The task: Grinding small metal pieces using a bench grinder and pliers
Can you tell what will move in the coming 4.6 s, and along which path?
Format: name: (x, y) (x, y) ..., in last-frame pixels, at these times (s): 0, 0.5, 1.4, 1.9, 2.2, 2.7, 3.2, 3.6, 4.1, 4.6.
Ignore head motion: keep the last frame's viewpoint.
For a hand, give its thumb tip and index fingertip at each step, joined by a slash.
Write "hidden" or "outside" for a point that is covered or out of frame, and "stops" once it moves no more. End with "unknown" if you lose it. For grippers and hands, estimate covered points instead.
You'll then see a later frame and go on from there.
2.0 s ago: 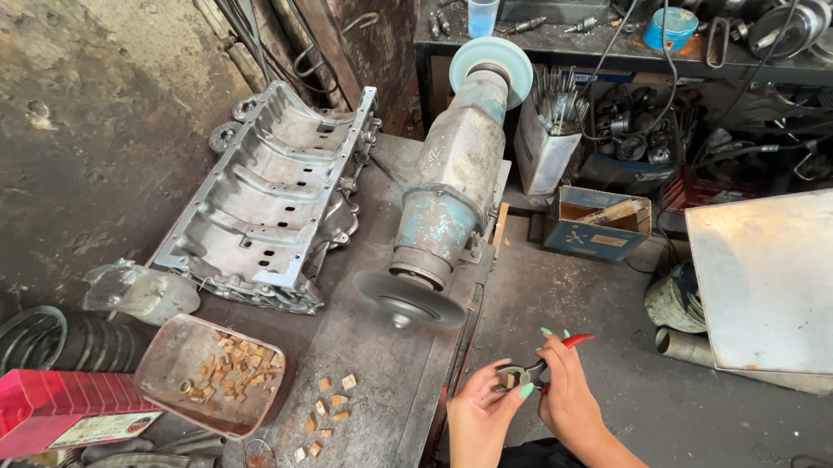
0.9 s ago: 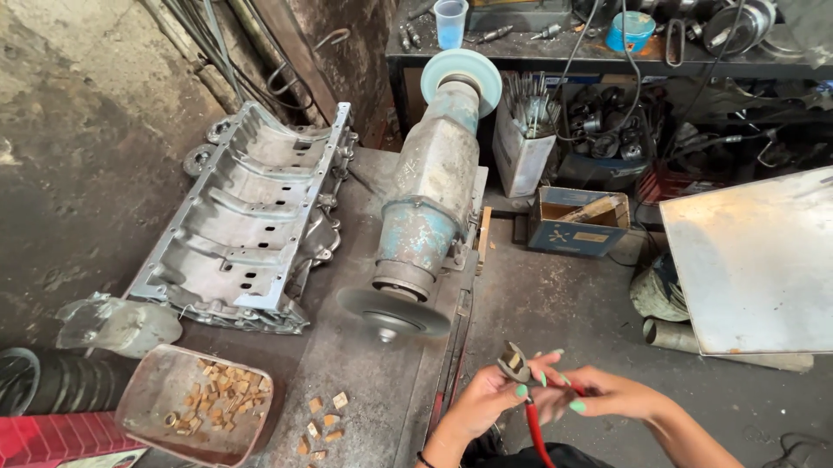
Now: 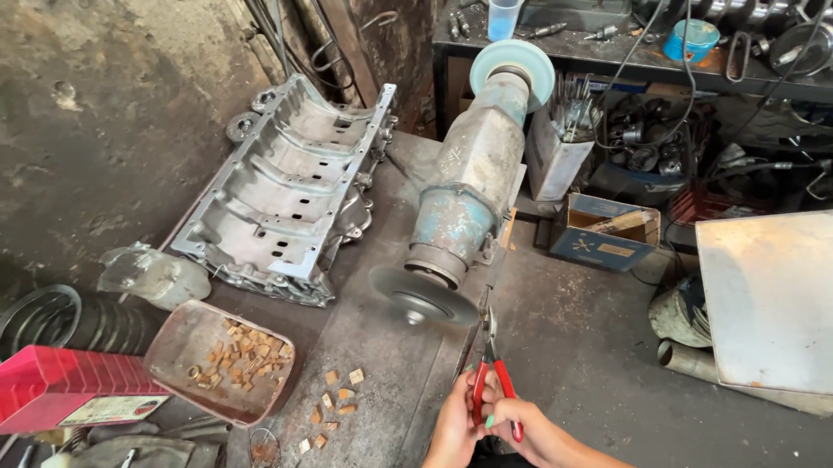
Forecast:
red-handled pliers: (491, 359) (484, 357) (483, 359) (487, 359) (486, 357) (485, 357) (524, 355) (516, 341) (504, 342) (504, 341)
small square metal piece: (487, 321) (482, 319) (480, 321) (483, 323) (482, 321) (480, 321) (507, 321) (483, 323) (471, 328) (473, 323)
left hand: (470, 372)/(484, 386) (469, 374)/(479, 389) (467, 376)/(479, 387) (463, 377)/(482, 391) (462, 374)/(477, 388) (464, 376)/(479, 388) (484, 378)/(508, 375) (510, 399)/(516, 387) (521, 409)/(522, 392) (498, 376)/(510, 361)
right hand: (494, 421)/(470, 397) (484, 420)/(488, 408) (485, 422)/(471, 397) (494, 425)/(467, 394) (494, 425)/(465, 390) (489, 425)/(462, 387) (517, 404)/(530, 343) (534, 383)/(536, 324) (532, 380)/(526, 322) (520, 376)/(527, 324)

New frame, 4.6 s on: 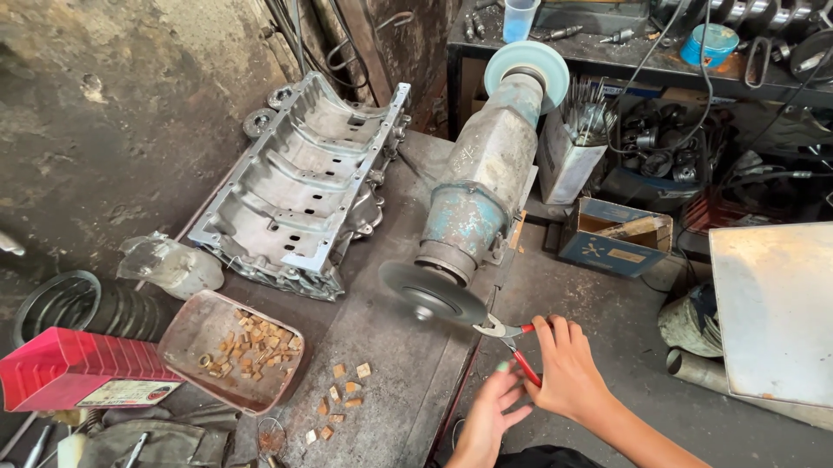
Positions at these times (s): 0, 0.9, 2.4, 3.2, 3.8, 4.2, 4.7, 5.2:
red-handled pliers: (512, 339) (503, 339) (504, 341) (508, 347) (511, 350) (528, 347) (488, 347) (502, 349)
small square metal piece: (482, 321) (474, 323) (488, 315) (485, 324) (483, 329) (517, 319) (481, 316) (497, 319)
left hand: (505, 374)/(517, 360) (527, 375)/(534, 369) (514, 382)/(506, 390) (530, 389)/(531, 397) (538, 388)/(538, 394) (539, 401)/(540, 400) (516, 386)/(504, 407) (535, 397)/(521, 411)
right hand: (527, 375)/(535, 323) (527, 371)/(527, 324) (502, 366)/(511, 332) (529, 384)/(531, 339) (525, 378)/(527, 342) (553, 409)/(513, 379) (502, 403)/(485, 400) (517, 408)/(483, 382)

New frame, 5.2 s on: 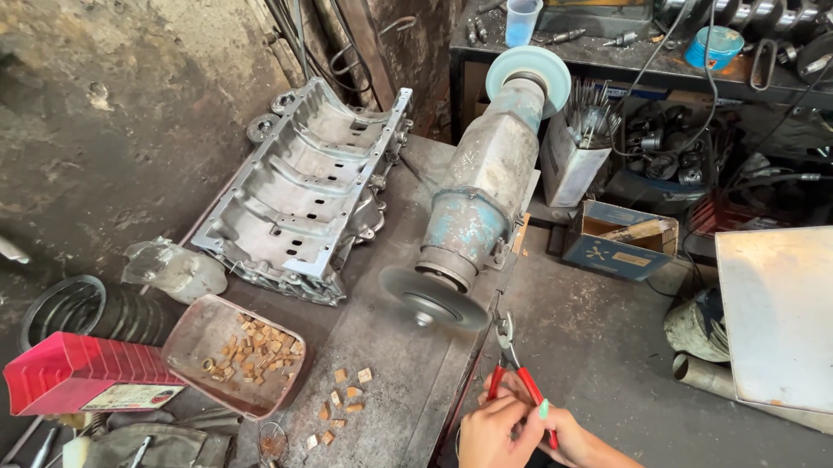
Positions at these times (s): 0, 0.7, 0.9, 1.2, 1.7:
red-handled pliers: (508, 356) (508, 353) (512, 353) (494, 352) (539, 392)
small square metal piece: (502, 326) (504, 323) (506, 323) (488, 322) (523, 358)
left hand: (541, 407)/(527, 420) (530, 406)/(524, 413) (532, 407)/(524, 419) (512, 398)/(507, 411) (501, 396)/(499, 382)
right hand: (522, 417)/(488, 390) (506, 409)/(487, 385) (510, 401)/(493, 385) (498, 410)/(483, 386) (561, 454)/(517, 403)

